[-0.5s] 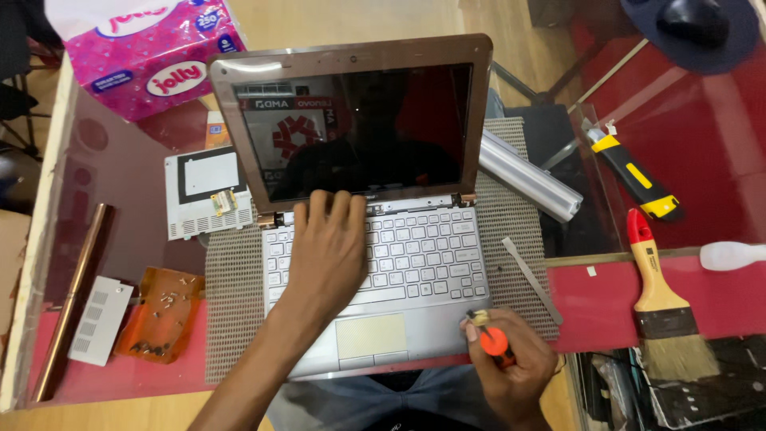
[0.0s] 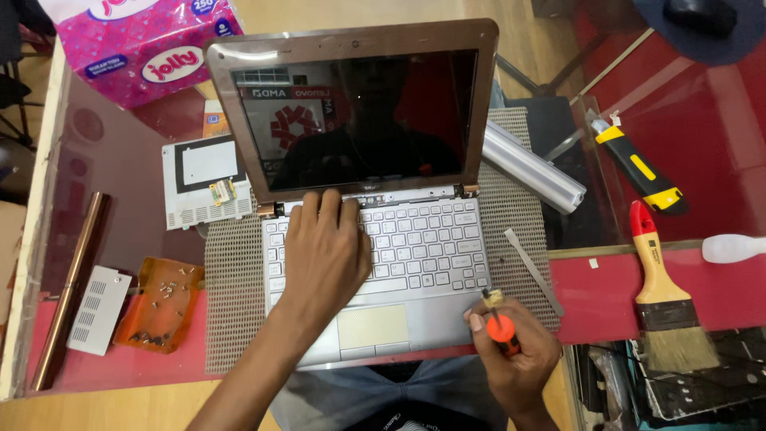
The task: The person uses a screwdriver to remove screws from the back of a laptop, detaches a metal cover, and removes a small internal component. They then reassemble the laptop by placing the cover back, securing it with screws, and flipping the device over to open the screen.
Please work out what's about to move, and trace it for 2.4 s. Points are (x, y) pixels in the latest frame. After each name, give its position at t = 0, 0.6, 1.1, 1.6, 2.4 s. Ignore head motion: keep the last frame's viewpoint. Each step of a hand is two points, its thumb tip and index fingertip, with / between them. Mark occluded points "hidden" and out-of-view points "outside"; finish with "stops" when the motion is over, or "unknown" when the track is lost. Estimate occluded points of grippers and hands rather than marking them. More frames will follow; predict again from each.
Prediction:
orange-handled screwdriver: (499, 327) (538, 304) (535, 302) (529, 302) (526, 300)
left hand: (356, 232)/(349, 221) (360, 224)/(352, 215) (357, 224)/(353, 213) (360, 216)/(352, 209) (372, 216)/(352, 204)
right hand: (476, 314)/(472, 323) (501, 311)/(496, 323) (499, 310)/(495, 320) (495, 310)/(491, 320) (493, 309)/(488, 319)

